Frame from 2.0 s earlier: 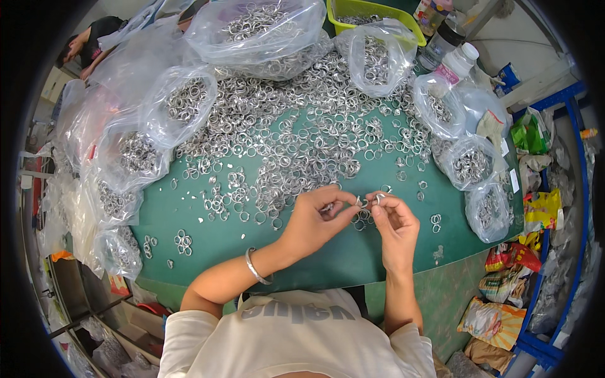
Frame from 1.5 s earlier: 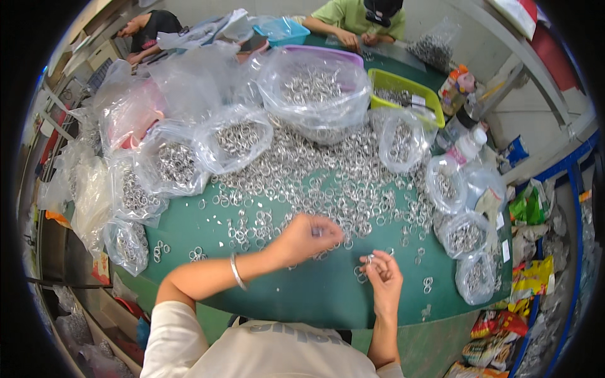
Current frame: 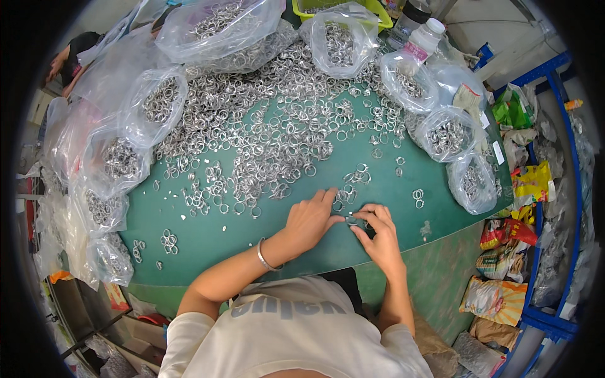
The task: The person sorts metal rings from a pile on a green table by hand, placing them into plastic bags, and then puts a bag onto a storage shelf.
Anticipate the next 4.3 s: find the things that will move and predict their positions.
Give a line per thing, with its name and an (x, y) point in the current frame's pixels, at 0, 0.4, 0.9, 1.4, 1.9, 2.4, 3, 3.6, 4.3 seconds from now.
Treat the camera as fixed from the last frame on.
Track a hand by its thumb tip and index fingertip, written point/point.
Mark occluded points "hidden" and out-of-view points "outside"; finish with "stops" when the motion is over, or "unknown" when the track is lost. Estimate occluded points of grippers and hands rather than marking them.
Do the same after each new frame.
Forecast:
silver metal ring: hidden hidden (373, 202) (373, 196) (370, 203) (360, 218) (373, 205) (385, 193) hidden
silver metal ring: hidden hidden hidden (361, 205) (361, 207) (358, 206) (341, 198) (325, 191) (311, 205)
left hand: (339, 218)/(334, 188) (344, 193)/(348, 180) (340, 217)/(345, 208) (359, 211)/(359, 192) (358, 217)/(359, 201) (350, 204)/(355, 205) (355, 208)/(357, 201) (327, 173)/(346, 183) (318, 191)/(328, 180)
right hand: (358, 226)/(361, 209) (365, 193)/(361, 176) (376, 212)/(377, 195) (375, 197)/(372, 196) (372, 204)/(367, 203) (365, 219)/(363, 218) (411, 201)/(408, 201) (387, 191)/(385, 189) (433, 105)/(433, 95)

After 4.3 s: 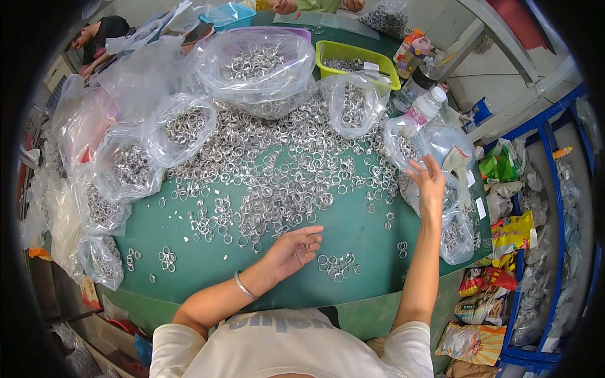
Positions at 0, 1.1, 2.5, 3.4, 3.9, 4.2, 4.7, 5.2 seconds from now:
silver metal ring: (304, 248) (144, 266) (166, 261) hidden hidden hidden hidden hidden
large handful of silver rings: hidden hidden hidden hidden hidden hidden (341, 146) (356, 204)
left hand: (312, 236)/(321, 227) (125, 264)/(135, 245) (167, 260)/(162, 248) (283, 125)/(295, 120) (282, 129)/(294, 123) (289, 133)/(300, 125) (298, 104)/(306, 101) (305, 93)/(320, 90)
right hand: (421, 166)/(421, 156) (300, 270)/(290, 255) (290, 273)/(283, 262) (348, 98)/(325, 91) (349, 89)/(332, 72) (346, 100)/(336, 87) (343, 128)/(335, 119) (355, 184)/(352, 186)

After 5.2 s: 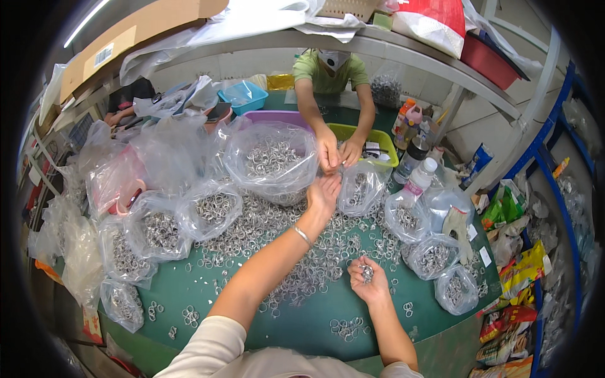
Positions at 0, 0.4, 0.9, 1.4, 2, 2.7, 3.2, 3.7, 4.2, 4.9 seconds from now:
large handful of silver rings: (367, 273) (372, 283) (368, 286) (364, 289) (361, 291) (355, 293) (342, 306) (211, 320) (110, 342) hidden
small handful of silver rings: hidden hidden (323, 195) hidden hidden (301, 320) (273, 339) (196, 348) (117, 365) hidden
left hand: (319, 177)/(332, 172) (318, 176)/(333, 168) (318, 179)/(330, 175) (325, 252)/(325, 246) (316, 273)/(322, 256) (300, 308)/(310, 299) (271, 329)/(277, 315) (181, 338)/(186, 326) (110, 362)/(105, 351) unknown
right hand: (365, 256)/(363, 258) (373, 266)/(372, 268) (369, 268)/(367, 271) (364, 269)/(363, 280) (361, 271)/(360, 280) (357, 274)/(353, 277) (340, 281)/(339, 297) (202, 299)/(193, 307) (104, 327)/(97, 333) unknown

